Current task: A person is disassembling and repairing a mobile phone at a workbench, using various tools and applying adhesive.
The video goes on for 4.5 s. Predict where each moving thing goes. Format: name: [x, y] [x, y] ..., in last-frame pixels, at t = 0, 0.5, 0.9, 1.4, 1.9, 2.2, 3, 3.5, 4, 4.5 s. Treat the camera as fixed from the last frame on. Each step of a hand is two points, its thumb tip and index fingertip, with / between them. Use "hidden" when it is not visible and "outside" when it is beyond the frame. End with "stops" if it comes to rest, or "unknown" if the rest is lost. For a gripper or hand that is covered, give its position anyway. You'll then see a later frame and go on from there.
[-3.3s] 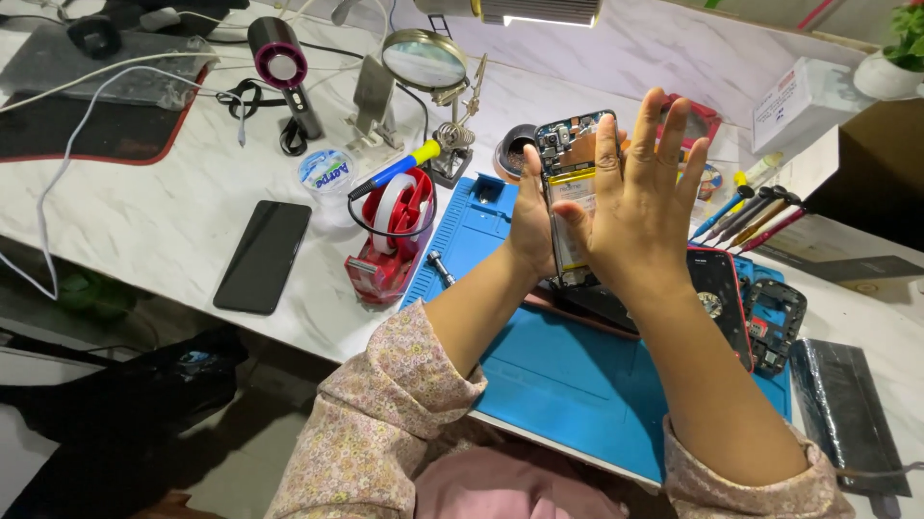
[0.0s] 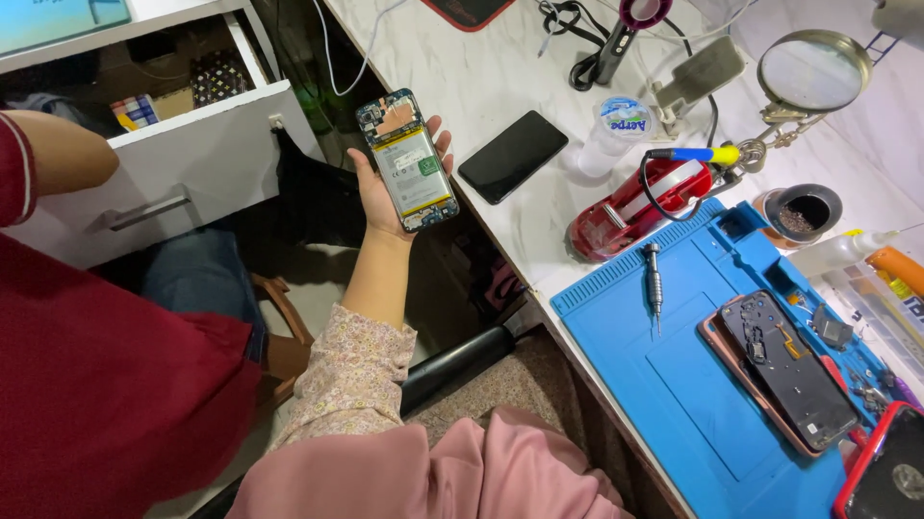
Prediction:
opened phone with exposed battery: [407, 161] [425, 165] [663, 196] [884, 257] [874, 268] [837, 276] [850, 300] [851, 301] [861, 309] [867, 315]
smartphone in red case: [898, 479] [898, 479] [898, 479] [898, 479] [898, 479] [898, 479] [902, 475] [886, 452] outside outside
left hand: [347, 147]/[412, 115] [371, 144]/[433, 120] [623, 152]/[711, 156] [880, 180]/outside [860, 194]/outside [834, 190]/[912, 292] [852, 225]/outside [858, 228]/outside [874, 235]/outside [881, 245]/outside

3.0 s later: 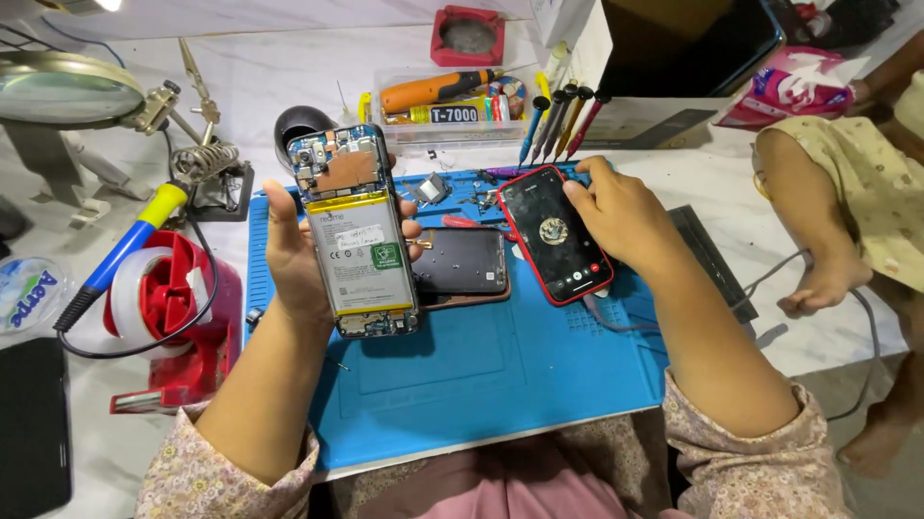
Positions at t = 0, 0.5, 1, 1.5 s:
opened phone with exposed battery: [355, 234] [356, 235] [366, 235] [377, 231]
smartphone in red case: [554, 234] [532, 235] [688, 151] [703, 186]
left hand: [267, 190]/[388, 175] [270, 191]/[392, 175] [280, 189]/[398, 174] [299, 187]/[412, 178]
right hand: [573, 182]/[579, 173] [563, 210]/[540, 204] [749, 207]/[693, 127] [671, 277]/[742, 156]

